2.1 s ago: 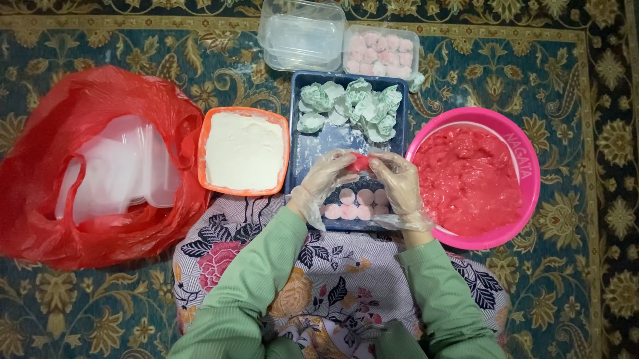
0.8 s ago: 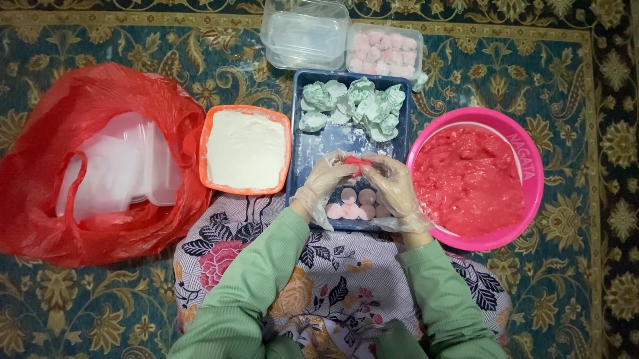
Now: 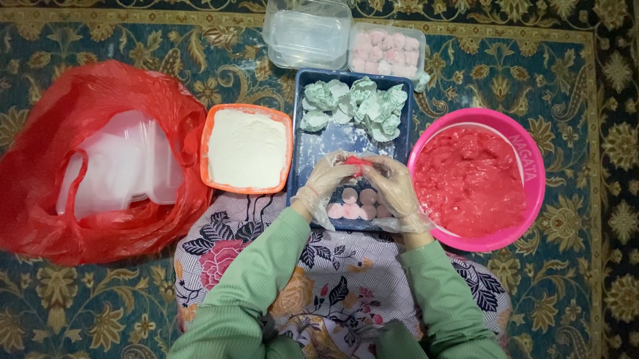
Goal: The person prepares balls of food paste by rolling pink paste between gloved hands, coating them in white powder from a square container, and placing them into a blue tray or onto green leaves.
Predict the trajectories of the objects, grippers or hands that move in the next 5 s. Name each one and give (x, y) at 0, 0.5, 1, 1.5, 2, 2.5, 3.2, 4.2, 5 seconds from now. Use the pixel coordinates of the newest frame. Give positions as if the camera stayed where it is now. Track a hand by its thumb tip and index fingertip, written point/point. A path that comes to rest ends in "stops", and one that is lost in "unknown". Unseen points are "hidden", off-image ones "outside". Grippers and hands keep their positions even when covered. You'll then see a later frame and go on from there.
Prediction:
small piece of pink paste: (357, 163) (359, 162) (365, 157) (371, 161) (365, 163) (368, 158) (369, 161) (360, 164) (358, 163)
left hand: (362, 166)/(356, 159) (362, 168)/(356, 159) (361, 156)/(351, 154) (371, 160)/(366, 164) (368, 162)/(359, 159) (356, 148)/(353, 149) (370, 165)/(365, 158) (360, 151)/(352, 157) (359, 152)/(353, 157)
right hand: (355, 165)/(359, 156) (357, 165)/(361, 156) (383, 156)/(389, 150) (361, 167)/(375, 148) (362, 165)/(373, 158) (382, 156)/(392, 148) (354, 169)/(371, 150) (359, 169)/(368, 159) (362, 167)/(370, 158)

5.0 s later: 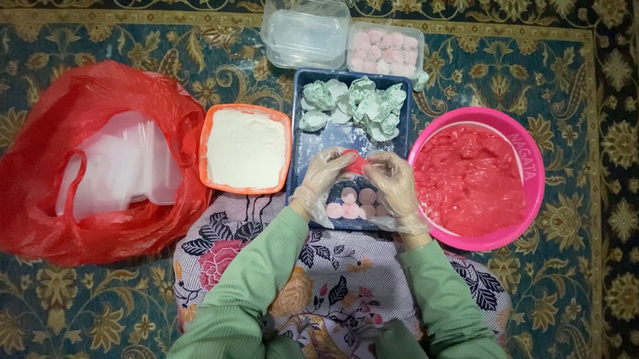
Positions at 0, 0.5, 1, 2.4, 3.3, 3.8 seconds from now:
right hand: (361, 167)/(368, 157) (361, 165)/(369, 154) (362, 165)/(369, 154) (360, 165)/(363, 156) (377, 159)/(385, 153) (372, 161)/(382, 149)

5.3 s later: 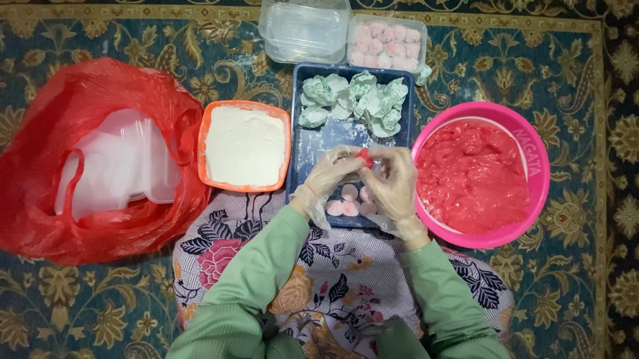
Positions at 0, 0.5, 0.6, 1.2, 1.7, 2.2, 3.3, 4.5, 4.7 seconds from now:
left hand: (367, 157)/(363, 151) (371, 166)/(362, 143) (372, 169)/(367, 158) (351, 145)/(346, 144) (360, 146)/(360, 149) (370, 162)/(360, 149) (346, 137)/(339, 144) (370, 166)/(360, 163) (368, 160)/(358, 156)
right hand: (358, 168)/(368, 152) (361, 166)/(369, 154) (361, 168)/(368, 157) (382, 155)/(393, 151) (387, 153)/(390, 142) (356, 167)/(367, 154) (373, 160)/(384, 155) (358, 173)/(363, 157) (359, 166)/(370, 158)

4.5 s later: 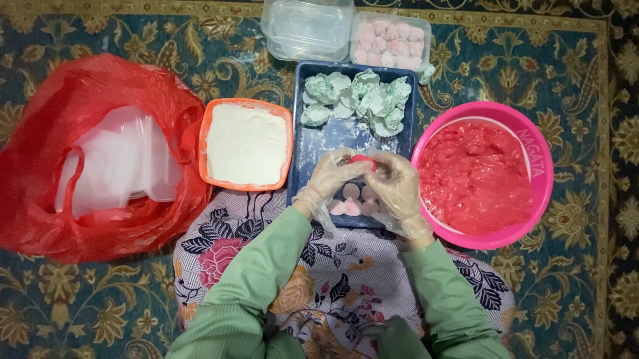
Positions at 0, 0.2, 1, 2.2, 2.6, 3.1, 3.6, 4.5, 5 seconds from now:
small piece of pink paste: (362, 161) (366, 159) (373, 146) (368, 158) (374, 151) (375, 159) (364, 159) (380, 150) (373, 157)
left hand: (372, 166)/(362, 162) (370, 159)/(360, 155) (354, 137)/(354, 142) (361, 149)/(356, 145) (350, 142)/(347, 139) (377, 161)/(374, 156) (375, 166)/(367, 160) (354, 144)/(351, 143) (377, 167)/(372, 155)
right hand: (360, 173)/(365, 157) (361, 165)/(373, 158) (393, 153)/(398, 141) (377, 161)/(389, 154) (399, 153)/(408, 146) (367, 165)/(376, 150) (361, 170)/(367, 157) (408, 148)/(415, 143) (374, 161)/(382, 148)

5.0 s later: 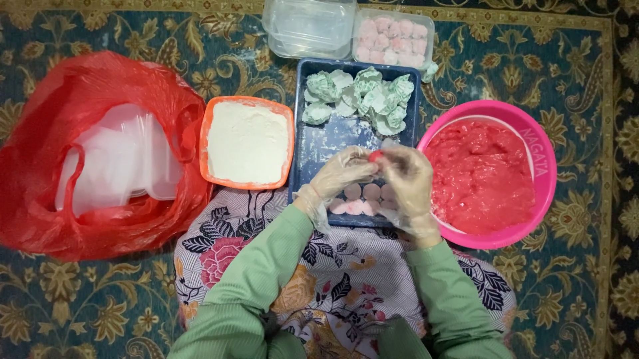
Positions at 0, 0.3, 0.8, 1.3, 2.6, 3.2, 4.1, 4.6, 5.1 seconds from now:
left hand: (379, 166)/(374, 154) (366, 150)/(365, 150) (373, 161)/(365, 149) (370, 159)/(364, 150) (370, 168)/(364, 156) (365, 165)/(358, 158) (368, 166)/(363, 158) (365, 167)/(361, 159) (363, 167)/(361, 159)
right hand: (375, 160)/(385, 147) (367, 164)/(383, 135) (365, 163)/(377, 149) (362, 165)/(374, 151) (365, 164)/(374, 146) (357, 165)/(364, 150) stops

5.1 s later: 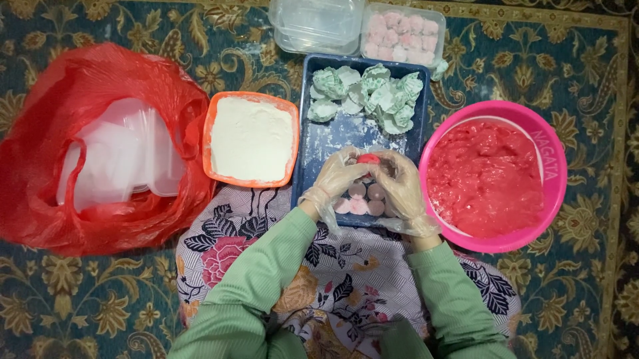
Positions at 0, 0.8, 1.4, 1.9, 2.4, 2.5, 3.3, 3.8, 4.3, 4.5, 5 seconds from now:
small piece of pink paste: (369, 160) (368, 159) (377, 156) (379, 153) (379, 157) (379, 162) (378, 163) (376, 164) (372, 168) (372, 166) (380, 167)
left hand: (369, 167)/(366, 158) (370, 170)/(369, 162) (370, 155)/(368, 150) (377, 159)/(373, 149) (384, 170)/(381, 156) (388, 180)/(384, 161) (379, 165)/(378, 158) (381, 158)/(367, 174) (374, 156)/(369, 160) (373, 153)/(368, 160) (381, 163)/(378, 159)
right hand: (361, 165)/(366, 152) (359, 163)/(365, 152) (389, 153)/(397, 149) (398, 150)/(399, 140) (372, 162)/(385, 141) (370, 165)/(380, 144) (378, 167)/(380, 160) (371, 167)/(378, 157) (370, 172)/(369, 161) (356, 181)/(368, 155) (383, 157)/(390, 144)

